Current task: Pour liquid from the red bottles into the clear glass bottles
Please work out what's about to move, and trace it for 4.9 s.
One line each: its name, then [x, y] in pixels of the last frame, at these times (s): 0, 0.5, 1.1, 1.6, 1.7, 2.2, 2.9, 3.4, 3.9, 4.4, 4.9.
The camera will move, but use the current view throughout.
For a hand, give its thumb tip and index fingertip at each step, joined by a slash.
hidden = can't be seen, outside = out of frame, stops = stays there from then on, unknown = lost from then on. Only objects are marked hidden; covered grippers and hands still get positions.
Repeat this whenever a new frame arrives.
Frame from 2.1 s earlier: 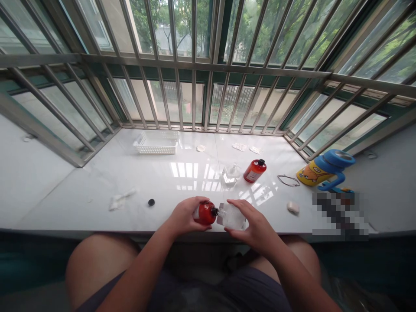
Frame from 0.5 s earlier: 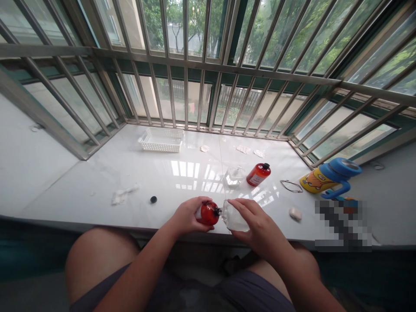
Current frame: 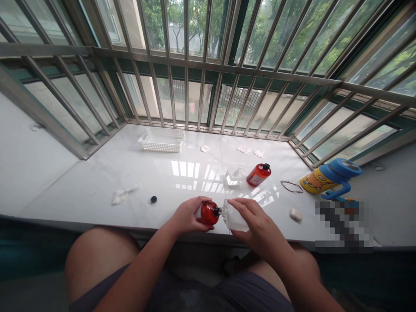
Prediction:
clear glass bottle: [235, 216] [235, 216] [235, 214] [235, 214] [235, 214] [235, 214] [234, 213] [233, 212] [232, 211] [231, 210] [230, 208]
right hand: [239, 226]/[227, 202] [240, 226]/[227, 202] [241, 223]/[228, 202] [243, 221]/[227, 202] [243, 221]/[227, 202] [244, 219]/[226, 202] [241, 216]/[225, 202] [241, 216]/[222, 203] [241, 215]/[221, 203] [238, 212]/[220, 202] [236, 211]/[219, 202]

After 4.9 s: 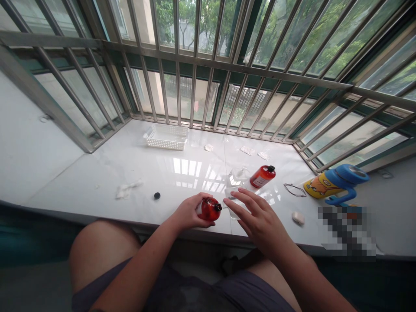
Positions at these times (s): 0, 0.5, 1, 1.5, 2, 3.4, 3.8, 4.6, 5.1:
red bottle: [209, 209] [209, 209] [209, 209] [209, 209] [208, 208] [204, 209] [203, 208] [201, 208] [199, 207]
clear glass bottle: [236, 208] [235, 207] [235, 206] [233, 204] [230, 202] [219, 199] [215, 198] [208, 198] [212, 200]
right hand: [241, 211]/[226, 201] [243, 211]/[225, 202] [242, 211]/[224, 202] [241, 211]/[222, 203] [242, 209]/[220, 203] [234, 207]/[214, 202] [232, 207]/[212, 201] [227, 206]/[207, 201] [226, 207]/[212, 198]

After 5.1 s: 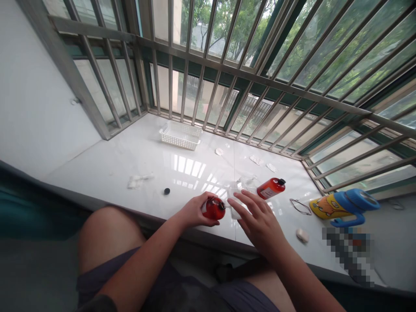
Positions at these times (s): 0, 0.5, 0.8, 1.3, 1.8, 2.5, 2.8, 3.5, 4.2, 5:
red bottle: [214, 208] [211, 202] [215, 202] [217, 203] [217, 203] [210, 200] [210, 202] stops
clear glass bottle: [237, 203] [248, 213] [252, 212] [259, 215] stops
small black cap: [167, 192] [167, 192] [167, 192] [167, 190] [224, 212] [214, 197] stops
left hand: [218, 227]/[218, 199] [216, 216]/[210, 191] [213, 219]/[206, 187] [171, 192]/[173, 187] [227, 211]/[217, 195] [219, 214]/[215, 184] [217, 209]/[216, 189] [220, 210]/[213, 188] [221, 210]/[214, 188] [166, 184]/[165, 169]
right hand: [241, 212]/[229, 201] [232, 216]/[244, 203] [234, 216]/[245, 203] [236, 217]/[255, 205] [228, 221]/[239, 209] [218, 201]/[212, 188] [218, 202]/[210, 189] [219, 210]/[227, 194] [218, 212]/[228, 197] [240, 230]/[246, 219]

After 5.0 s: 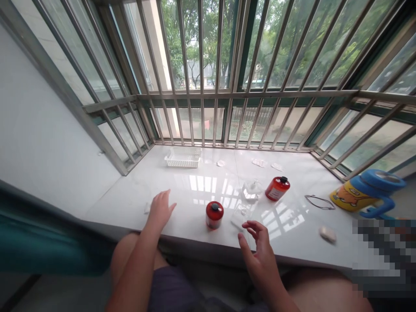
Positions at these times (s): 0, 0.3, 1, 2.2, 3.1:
clear glass bottle: [241, 218] [241, 218] [241, 218] [246, 225] [248, 226]
white spray pump: [150, 205] [174, 209] [259, 219] [247, 219] [247, 220]
left hand: [175, 204]/[172, 191] [163, 198]/[165, 190] [254, 235]/[253, 209] [253, 235]/[244, 207] [255, 235]/[243, 207]
right hand: [241, 235]/[247, 224] [244, 238]/[248, 227] [259, 222]/[268, 216] [249, 225]/[259, 210] [248, 233]/[263, 214]

